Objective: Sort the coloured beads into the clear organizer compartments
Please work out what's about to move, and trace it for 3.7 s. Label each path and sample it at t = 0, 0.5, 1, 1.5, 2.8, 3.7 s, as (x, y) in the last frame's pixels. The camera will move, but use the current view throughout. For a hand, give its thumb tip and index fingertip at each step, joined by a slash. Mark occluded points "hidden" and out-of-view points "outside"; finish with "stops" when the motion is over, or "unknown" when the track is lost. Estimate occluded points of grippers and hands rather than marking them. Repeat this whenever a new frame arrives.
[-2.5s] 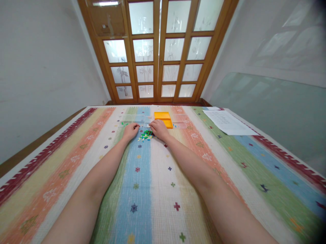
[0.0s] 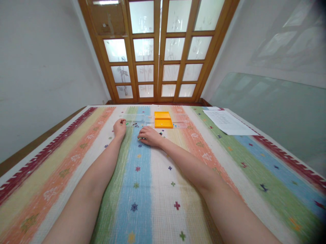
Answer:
yellow bead: hidden hidden (142, 134) (159, 119) hidden hidden
left hand: (124, 122)/(126, 121) (126, 123)/(126, 120) (127, 123)/(129, 122) (133, 125)/(136, 125) (136, 125)/(138, 125) (136, 125)/(138, 126)
right hand: (140, 140)/(139, 140) (140, 141)/(139, 141) (143, 135)/(142, 135) (160, 120)/(158, 120) (147, 131)/(146, 131) (141, 140)/(139, 140)

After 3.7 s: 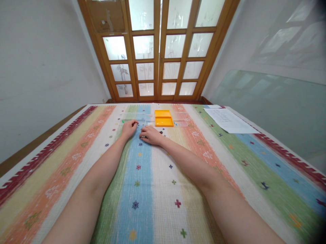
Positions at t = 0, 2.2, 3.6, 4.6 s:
right hand: (141, 139)/(140, 139) (181, 115)/(178, 117) (145, 138)/(144, 137) (149, 127)/(148, 127)

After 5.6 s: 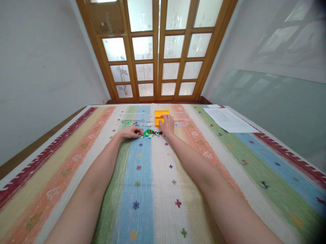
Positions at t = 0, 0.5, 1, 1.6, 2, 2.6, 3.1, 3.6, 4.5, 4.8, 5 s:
small bunch of green beads: hidden hidden hidden hidden hidden hidden (145, 132) (145, 133) (131, 121) (122, 119) (122, 119)
left hand: (140, 138)/(142, 136) (141, 138)/(142, 137) (142, 137)/(143, 136) (141, 134)/(142, 134) (144, 136)/(145, 134) (145, 136)/(145, 135) (147, 136)/(145, 136) (146, 135)/(146, 135) (132, 121)/(132, 119) (122, 120)/(123, 117) (122, 121)/(123, 118)

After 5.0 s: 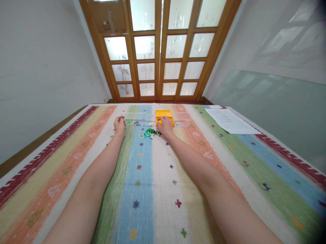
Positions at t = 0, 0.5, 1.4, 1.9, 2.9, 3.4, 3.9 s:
left hand: (123, 120)/(124, 118) (127, 120)/(127, 116) (130, 122)/(132, 120) (130, 122)/(133, 121) (131, 123)/(134, 121) (136, 124)/(138, 123) (137, 127)/(137, 124)

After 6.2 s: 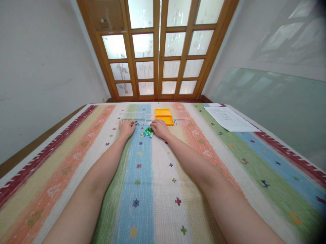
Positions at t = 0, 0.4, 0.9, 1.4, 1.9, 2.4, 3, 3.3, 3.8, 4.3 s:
blue bead: hidden hidden hidden (162, 126) (175, 120) hidden hidden hidden hidden hidden
left hand: (135, 124)/(135, 124) (135, 124)/(135, 123) (137, 123)/(139, 121) (146, 126)/(147, 126) (137, 124)/(138, 121) (135, 124)/(135, 121) stops
right hand: (151, 126)/(150, 127) (153, 123)/(151, 124) (160, 114)/(157, 116) (164, 127)/(162, 129) (177, 122)/(176, 120) (173, 124)/(172, 124) (175, 125)/(172, 122) (177, 125)/(173, 122) (173, 124)/(172, 124) (173, 124)/(172, 124)

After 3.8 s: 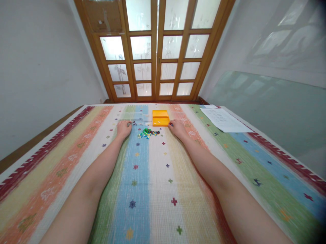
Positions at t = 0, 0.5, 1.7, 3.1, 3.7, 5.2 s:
green bead: hidden hidden hidden (136, 126) (121, 119) hidden
left hand: (130, 125)/(132, 123) (130, 125)/(132, 124) (130, 125)/(130, 122) (138, 125)/(137, 125) (121, 119)/(122, 118) (135, 126)/(138, 126)
right hand: (170, 125)/(169, 125) (170, 125)/(169, 125) (170, 124)/(168, 125) (164, 127)/(162, 128) (163, 128)/(162, 129) (150, 141)/(149, 141)

